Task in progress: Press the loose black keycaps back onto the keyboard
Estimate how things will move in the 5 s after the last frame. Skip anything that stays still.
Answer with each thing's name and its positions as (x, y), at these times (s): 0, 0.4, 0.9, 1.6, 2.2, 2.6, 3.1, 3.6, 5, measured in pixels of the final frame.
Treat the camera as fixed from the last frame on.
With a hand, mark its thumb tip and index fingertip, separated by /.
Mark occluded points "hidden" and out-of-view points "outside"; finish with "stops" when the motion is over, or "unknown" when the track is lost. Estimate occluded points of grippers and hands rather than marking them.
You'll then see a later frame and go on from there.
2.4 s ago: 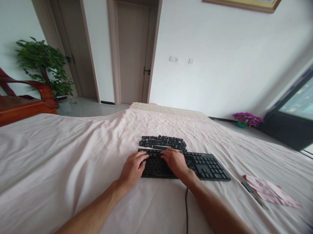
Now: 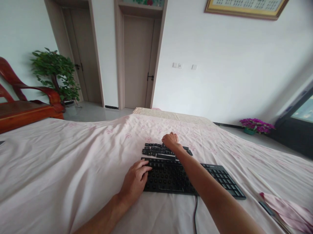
small black keycap: (163, 143) (159, 142) (166, 163) (167, 166) (167, 167) (167, 167) (168, 167) hidden hidden
right hand: (165, 140)/(164, 142) (162, 142)/(159, 142) (170, 166)/(164, 162) (168, 166)/(166, 164) (168, 167)/(166, 166) (171, 168)/(169, 171) (173, 173)/(167, 171) (172, 144)/(169, 144) (168, 142)/(167, 140)

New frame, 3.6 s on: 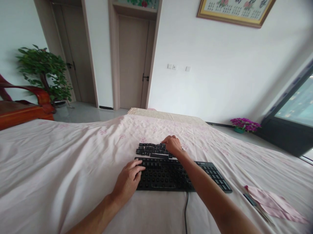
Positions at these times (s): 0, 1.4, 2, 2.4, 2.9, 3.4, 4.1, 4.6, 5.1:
small black keycap: (162, 144) (161, 141) (164, 166) (163, 166) (163, 166) hidden hidden hidden hidden
right hand: (166, 143)/(163, 143) (161, 141)/(160, 140) (166, 166)/(164, 165) (165, 166)/(163, 166) (170, 166)/(162, 166) (172, 155)/(164, 154) (166, 142)/(164, 143) (165, 143)/(164, 143) (167, 147)/(165, 146)

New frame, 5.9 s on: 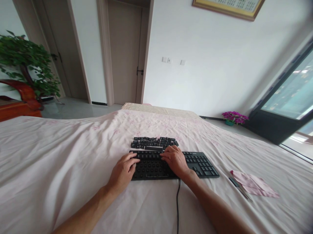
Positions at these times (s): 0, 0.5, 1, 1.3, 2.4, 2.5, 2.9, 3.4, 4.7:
small black keycap: hidden hidden hidden hidden (162, 138) (162, 138) (161, 138) (160, 137) (164, 155)
right hand: (162, 157)/(160, 157) (163, 156)/(162, 154) (162, 156)/(160, 156) (162, 157)/(160, 157) (166, 137)/(163, 138) (165, 136)/(163, 136) (163, 136)/(162, 136) (161, 136)/(161, 137) (165, 157)/(163, 156)

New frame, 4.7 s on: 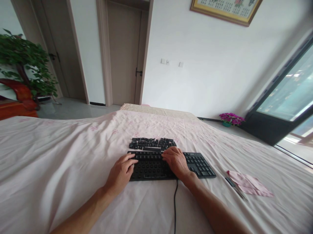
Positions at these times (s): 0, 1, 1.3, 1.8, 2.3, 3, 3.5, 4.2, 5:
small black keycap: hidden hidden hidden (162, 139) (162, 139) (162, 138) (163, 143) (166, 156) (167, 156)
right hand: (163, 158)/(161, 157) (169, 164)/(160, 157) (171, 158)/(161, 155) (166, 137)/(163, 137) (163, 138)/(161, 137) (163, 138)/(162, 138) (164, 144)/(162, 144) (168, 157)/(166, 156) (171, 162)/(164, 159)

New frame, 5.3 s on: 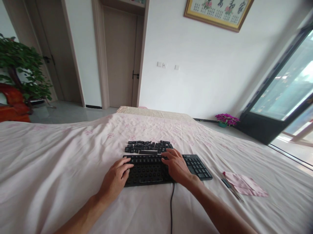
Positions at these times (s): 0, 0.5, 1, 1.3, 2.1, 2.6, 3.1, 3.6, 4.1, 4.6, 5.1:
small black keycap: hidden (162, 141) (161, 141) (162, 141) (163, 152) (166, 159) (166, 159) (166, 159) (166, 160) (166, 159) hidden
right hand: (170, 164)/(161, 162) (164, 138)/(164, 140) (161, 139)/(162, 139) (163, 140)/(163, 139) (164, 151)/(163, 151) (166, 159)/(165, 158) (167, 160)/(166, 159) (166, 161)/(165, 160) (166, 161)/(165, 161) (172, 167)/(165, 163) (171, 142)/(165, 142)

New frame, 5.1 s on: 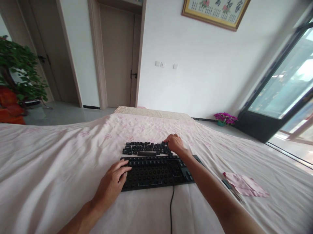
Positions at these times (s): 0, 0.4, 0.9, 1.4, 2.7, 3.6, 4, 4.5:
small black keycap: hidden (163, 142) (162, 142) (162, 143) (169, 161) stops
right hand: (170, 142)/(164, 142) (166, 141)/(163, 142) (164, 141)/(163, 141) (164, 144)/(162, 142) (170, 162)/(168, 163) (173, 162)/(170, 162) (172, 163)/(168, 160) (171, 162)/(167, 163)

